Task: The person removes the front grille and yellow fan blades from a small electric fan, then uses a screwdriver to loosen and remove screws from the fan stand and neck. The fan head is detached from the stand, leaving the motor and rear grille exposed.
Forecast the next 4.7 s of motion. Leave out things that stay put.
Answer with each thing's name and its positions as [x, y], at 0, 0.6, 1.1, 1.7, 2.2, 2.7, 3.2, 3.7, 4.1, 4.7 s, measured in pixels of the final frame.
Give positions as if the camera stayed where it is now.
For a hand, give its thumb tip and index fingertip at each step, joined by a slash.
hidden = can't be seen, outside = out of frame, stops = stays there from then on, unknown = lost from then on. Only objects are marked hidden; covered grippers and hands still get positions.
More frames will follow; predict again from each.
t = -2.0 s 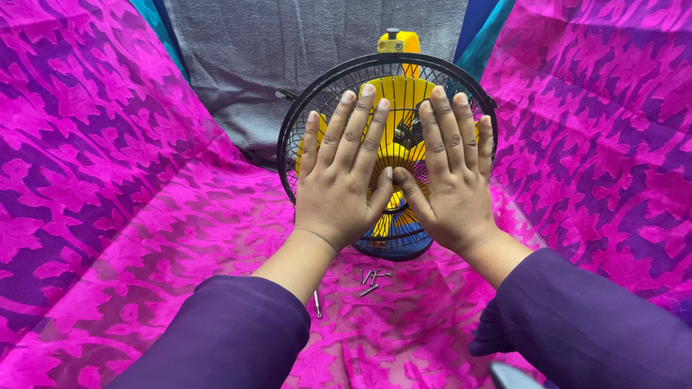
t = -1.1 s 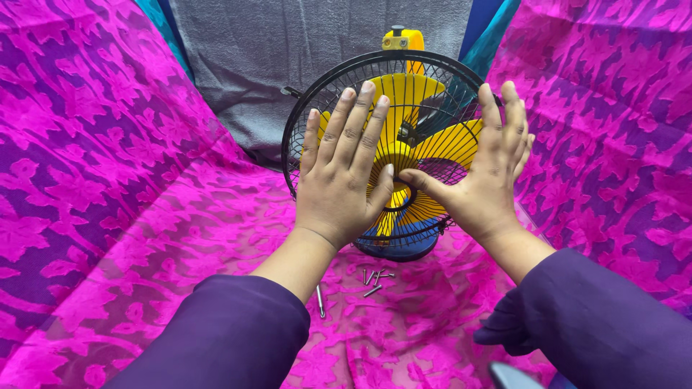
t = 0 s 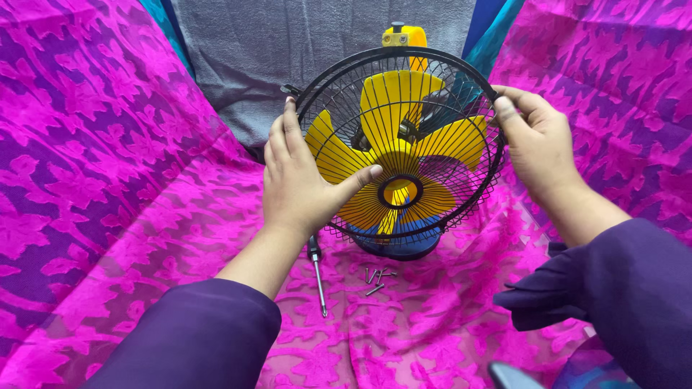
left hand: [378, 171]/[281, 100] [378, 172]/[283, 100] [378, 174]/[285, 102] [379, 169]/[286, 99] [320, 81]/[304, 92] [293, 77]/[310, 96] [286, 183]/[303, 189] [314, 237]/[313, 230] [289, 202]/[305, 200] [391, 182]/[312, 93]
right hand: [499, 102]/[490, 90] [505, 99]/[491, 92] [500, 81]/[502, 93] [499, 128]/[494, 115] [469, 160]/[484, 125] [467, 160]/[484, 125] [470, 167]/[486, 133] [471, 170]/[486, 133] [472, 169]/[486, 134] [478, 169]/[487, 141]

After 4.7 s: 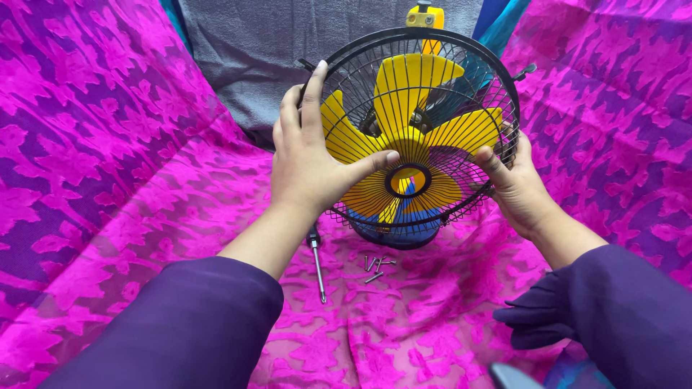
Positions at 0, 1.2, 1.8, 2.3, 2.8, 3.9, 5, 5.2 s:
black wire front grille: [411, 136] [421, 140] [407, 137] [251, 150] [233, 175] [202, 188] [230, 167] [230, 167]
left hand: [395, 161]/[316, 61] [383, 154]/[302, 59] [303, 116]/[255, 67] [95, 120]/[111, 120] [110, 155]/[111, 167] [211, 147]/[196, 136] [402, 150]/[358, 99] [378, 82]/[337, 32]
right hand: [486, 151]/[495, 122] [453, 219]/[453, 191] [437, 202]/[469, 171] [283, 237]/[321, 188] [254, 216]/[237, 203] [238, 221]/[209, 184] [429, 177]/[436, 152] [444, 155]/[452, 138]

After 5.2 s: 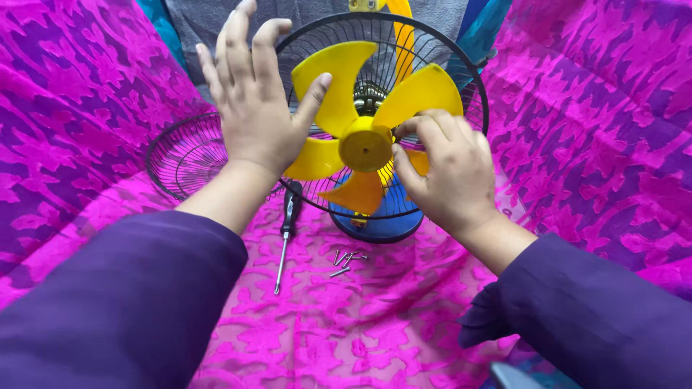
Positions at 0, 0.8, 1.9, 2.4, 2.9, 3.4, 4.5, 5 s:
yellow five-blade fan propeller: [365, 145] [363, 140] [366, 148] [366, 148] [374, 150] stops
left hand: [328, 77]/[280, 24] [299, 25]/[290, 31] [310, 37]/[314, 50] [310, 39]/[311, 49] [311, 37]/[310, 49] [309, 35]/[312, 51] [317, 43]/[314, 53] [315, 41]/[313, 51]
right hand: [399, 153]/[407, 135] [340, 239]/[363, 176] [365, 175]/[389, 100] [352, 199]/[353, 155] [358, 220]/[356, 196] [364, 245]/[354, 237] [380, 215]/[418, 151] [393, 191]/[422, 120]

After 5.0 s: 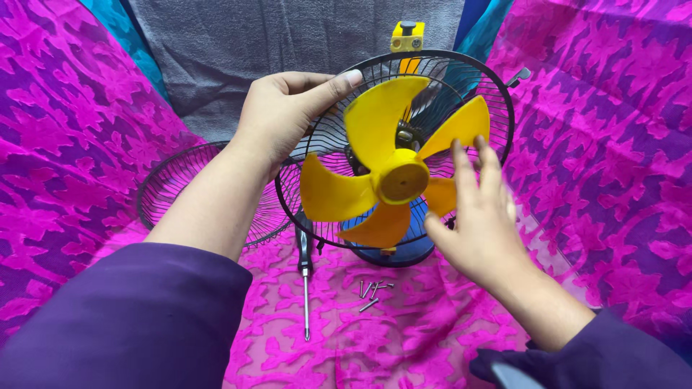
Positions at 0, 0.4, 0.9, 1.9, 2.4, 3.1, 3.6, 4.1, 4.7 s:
right hand: [432, 218]/[458, 145] [427, 216]/[432, 162] [397, 256]/[391, 229] [422, 249]/[431, 203] [428, 210]/[453, 142] [429, 225]/[441, 165] [443, 192]/[462, 126] [444, 194]/[454, 139] [445, 195]/[472, 123]

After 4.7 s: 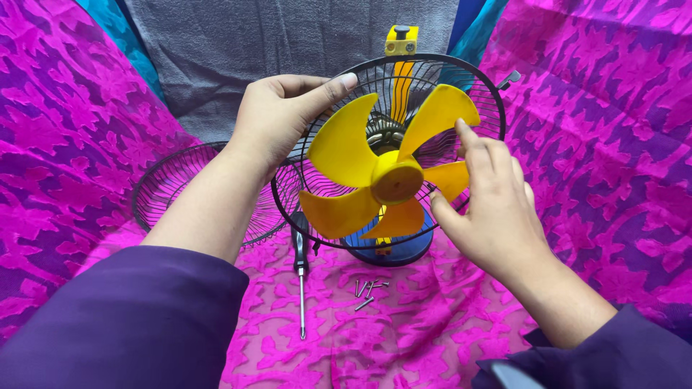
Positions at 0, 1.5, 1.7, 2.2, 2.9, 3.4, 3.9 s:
right hand: [439, 196]/[465, 125] [426, 225]/[430, 201] [434, 196]/[453, 133] [433, 199]/[461, 125] [417, 256]/[424, 196] [421, 230]/[439, 159] [435, 179]/[452, 126]

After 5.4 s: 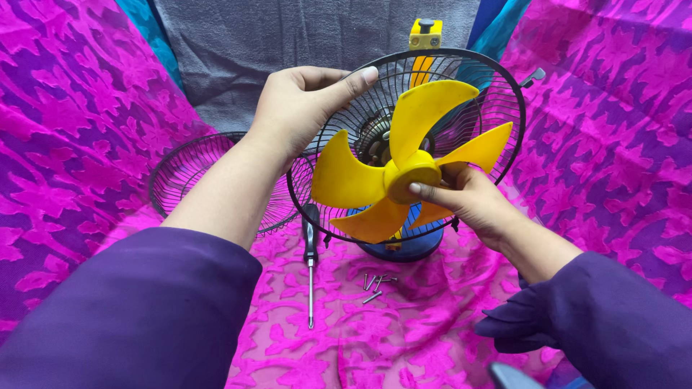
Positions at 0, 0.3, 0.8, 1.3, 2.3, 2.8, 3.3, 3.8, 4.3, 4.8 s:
yellow five-blade fan propeller: [412, 177] [411, 175] [409, 171] [394, 221] [259, 244] [211, 214] [214, 197] [226, 203] [243, 196] [243, 196]
left hand: [371, 78]/[355, 83] [368, 76]/[354, 82] [367, 79]/[354, 84] [366, 77]/[354, 82] [119, 199]/[130, 194] [87, 213]/[51, 189] [197, 235]/[167, 200] [253, 245]/[234, 217] [342, 229]/[317, 215] [324, 189]/[327, 183]
right hand: [416, 190]/[411, 175] [414, 185]/[412, 168] [416, 185]/[419, 171] [412, 236]/[408, 207] [293, 282]/[277, 255] [225, 227]/[221, 221] [210, 223]/[213, 208] [246, 251]/[245, 221] [416, 236]/[414, 213] [541, 179]/[542, 166]

